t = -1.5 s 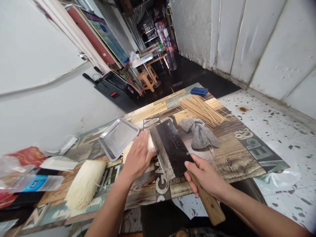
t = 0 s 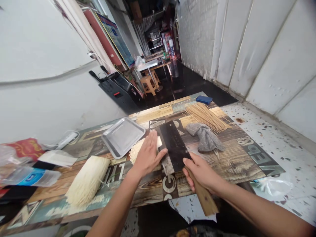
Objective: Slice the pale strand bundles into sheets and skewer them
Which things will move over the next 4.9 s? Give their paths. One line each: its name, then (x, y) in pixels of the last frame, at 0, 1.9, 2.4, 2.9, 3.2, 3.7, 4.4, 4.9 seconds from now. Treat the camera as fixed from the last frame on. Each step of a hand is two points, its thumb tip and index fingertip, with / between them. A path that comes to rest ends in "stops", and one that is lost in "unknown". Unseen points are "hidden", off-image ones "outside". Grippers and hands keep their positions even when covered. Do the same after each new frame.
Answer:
cleaver with wooden handle: (178, 155) (177, 125) (202, 132) (184, 158) (185, 158) (177, 152) (171, 168) (134, 140)
right hand: (181, 158)/(185, 162) (173, 122)/(173, 126) (205, 136)/(210, 140) (190, 163)/(193, 166) (190, 163)/(194, 165) (180, 160)/(183, 160) (169, 170)/(172, 170) (138, 149)/(140, 148)

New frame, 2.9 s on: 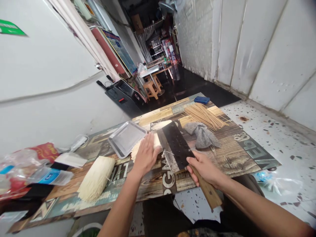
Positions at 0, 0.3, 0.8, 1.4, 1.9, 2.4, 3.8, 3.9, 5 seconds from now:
cleaver with wooden handle: (181, 154) (181, 154) (174, 149) (169, 164) (134, 138) (174, 122) (178, 148) (178, 147) (174, 148)
pale strand sheet: hidden hidden hidden hidden (114, 124) (163, 119) (160, 123) stops
left hand: (158, 147)/(154, 134) (159, 147)/(156, 134) (159, 147)/(155, 134) (159, 146)/(154, 134) (131, 125)/(125, 112) (171, 115)/(172, 115) (157, 144)/(154, 133) stops
right hand: (186, 158)/(189, 161) (186, 158)/(190, 160) (177, 156)/(180, 156) (167, 166)/(170, 166) (137, 145)/(139, 145) (172, 122)/(172, 125) (185, 153)/(188, 153) (185, 153)/(188, 153) (180, 157)/(182, 156)

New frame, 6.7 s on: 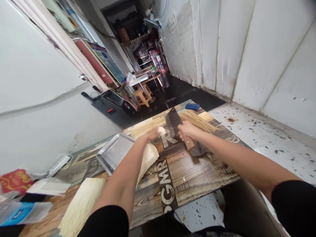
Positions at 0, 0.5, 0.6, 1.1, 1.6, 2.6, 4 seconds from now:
cleaver with wooden handle: (177, 126) (173, 153) (172, 154) (171, 154) (171, 156) (172, 157) (164, 163)
left hand: (162, 128)/(160, 125) (155, 157)/(147, 145) (155, 156)/(147, 145) (154, 156)/(147, 144) (154, 155)/(147, 144) stops
right hand: (176, 128)/(177, 128) (180, 159)/(182, 159) (180, 160)/(181, 159) (179, 161)/(181, 160) (179, 162)/(182, 161) (180, 162)/(182, 161) (168, 168)/(168, 167)

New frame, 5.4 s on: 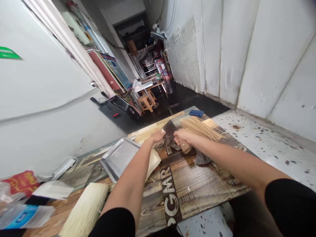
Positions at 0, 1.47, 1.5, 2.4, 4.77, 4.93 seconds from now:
cleaver with wooden handle: (173, 134) (181, 168) (181, 168) (182, 171) (163, 136) (169, 135)
left hand: (167, 131)/(164, 129) (160, 166)/(156, 152) (160, 166)/(156, 152) (160, 165)/(157, 152) (163, 130)/(163, 131) (164, 131)/(164, 132)
right hand: (172, 133)/(171, 136) (189, 177)/(191, 179) (189, 178)/(191, 179) (189, 180)/(191, 180) (159, 135)/(159, 139) (167, 134)/(168, 137)

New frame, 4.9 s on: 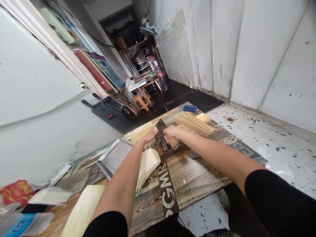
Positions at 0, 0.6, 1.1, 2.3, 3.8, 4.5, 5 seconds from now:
cleaver with wooden handle: (163, 132) (174, 163) (174, 162) (174, 161) (165, 160) (150, 165) (141, 124)
pale strand sheet: hidden hidden hidden hidden hidden (132, 162) (143, 143)
left hand: (159, 129)/(160, 130) (151, 162)/(146, 150) (154, 159)/(149, 149) (154, 159)/(149, 149) (152, 157)/(148, 148) (143, 156)/(142, 146) unknown
right hand: (162, 131)/(162, 133) (182, 170)/(184, 171) (182, 168)/(184, 168) (182, 167)/(184, 169) (169, 170)/(169, 169) (152, 176)/(152, 174) (142, 130)/(142, 131)

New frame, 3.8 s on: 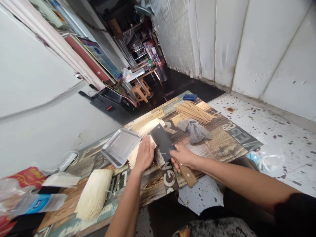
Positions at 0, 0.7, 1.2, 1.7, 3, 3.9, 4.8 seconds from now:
cleaver with wooden handle: (165, 146) (151, 150) (141, 112) (163, 119) (181, 153) stops
pale strand sheet: hidden (134, 148) (144, 131) (150, 122) (152, 128) stops
left hand: (153, 145)/(149, 137) (144, 143)/(143, 134) unknown
right hand: (169, 155)/(169, 154) (153, 160)/(154, 158) (142, 118)/(142, 119) (166, 115)/(166, 119) (187, 159)/(191, 160) (185, 161)/(189, 162) (186, 163)/(189, 164)

